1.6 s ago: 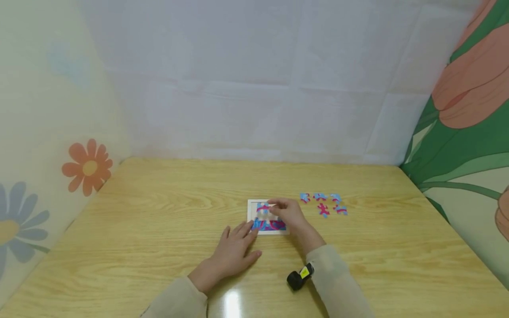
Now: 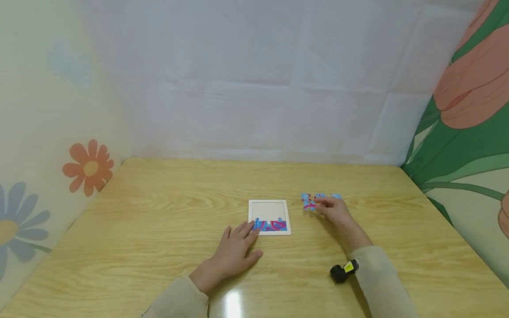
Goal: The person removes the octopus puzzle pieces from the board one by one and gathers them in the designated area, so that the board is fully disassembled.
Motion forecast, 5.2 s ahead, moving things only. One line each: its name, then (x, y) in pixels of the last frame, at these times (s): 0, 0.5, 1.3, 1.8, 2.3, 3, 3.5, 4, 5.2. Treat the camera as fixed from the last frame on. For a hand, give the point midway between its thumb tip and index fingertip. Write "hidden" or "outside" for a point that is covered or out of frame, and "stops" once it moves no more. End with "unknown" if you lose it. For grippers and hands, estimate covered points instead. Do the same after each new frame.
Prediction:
right hand: (298, 203) (299, 205) (294, 204) (296, 205) (298, 204) (287, 205) (269, 217) (267, 221) (267, 223)

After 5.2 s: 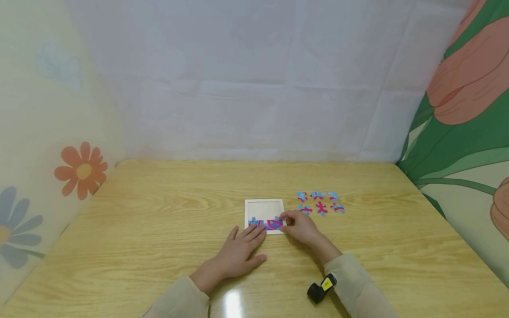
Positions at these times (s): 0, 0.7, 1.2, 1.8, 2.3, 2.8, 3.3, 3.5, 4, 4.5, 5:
pink and purple corner puzzle piece: (277, 223) (277, 223) (278, 222) (279, 221) (279, 220) (284, 218) (298, 216) (304, 214) (319, 213) (333, 214) (342, 215)
right hand: (263, 223) (264, 222) (264, 221) (265, 219) (267, 217) (271, 215) (284, 212) (290, 211) (305, 209) (318, 210) (325, 211)

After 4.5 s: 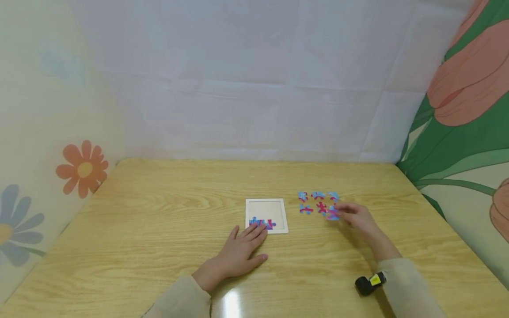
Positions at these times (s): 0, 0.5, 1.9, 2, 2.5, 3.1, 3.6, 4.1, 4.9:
pink and purple corner puzzle piece: (333, 214) (342, 215) (346, 221) stops
right hand: (318, 209) (325, 211) (331, 214) (331, 214) (331, 214) (330, 214) (330, 214) (329, 210) (297, 206)

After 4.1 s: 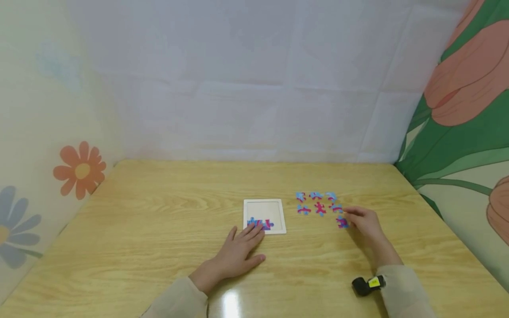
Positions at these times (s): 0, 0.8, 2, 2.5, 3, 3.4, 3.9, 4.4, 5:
left hand: (249, 241) (244, 236) (238, 234) (237, 234) unknown
right hand: (327, 210) (295, 206) (257, 215) (253, 220) stops

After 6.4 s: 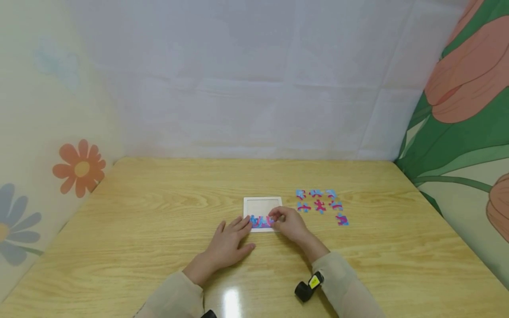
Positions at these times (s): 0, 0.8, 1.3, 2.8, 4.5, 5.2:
blue and magenta edge puzzle piece: (266, 221) (266, 221) (267, 221) (299, 213) (327, 215) (326, 218)
right hand: (254, 219) (254, 219) (255, 218) (287, 211) (314, 214) (313, 215)

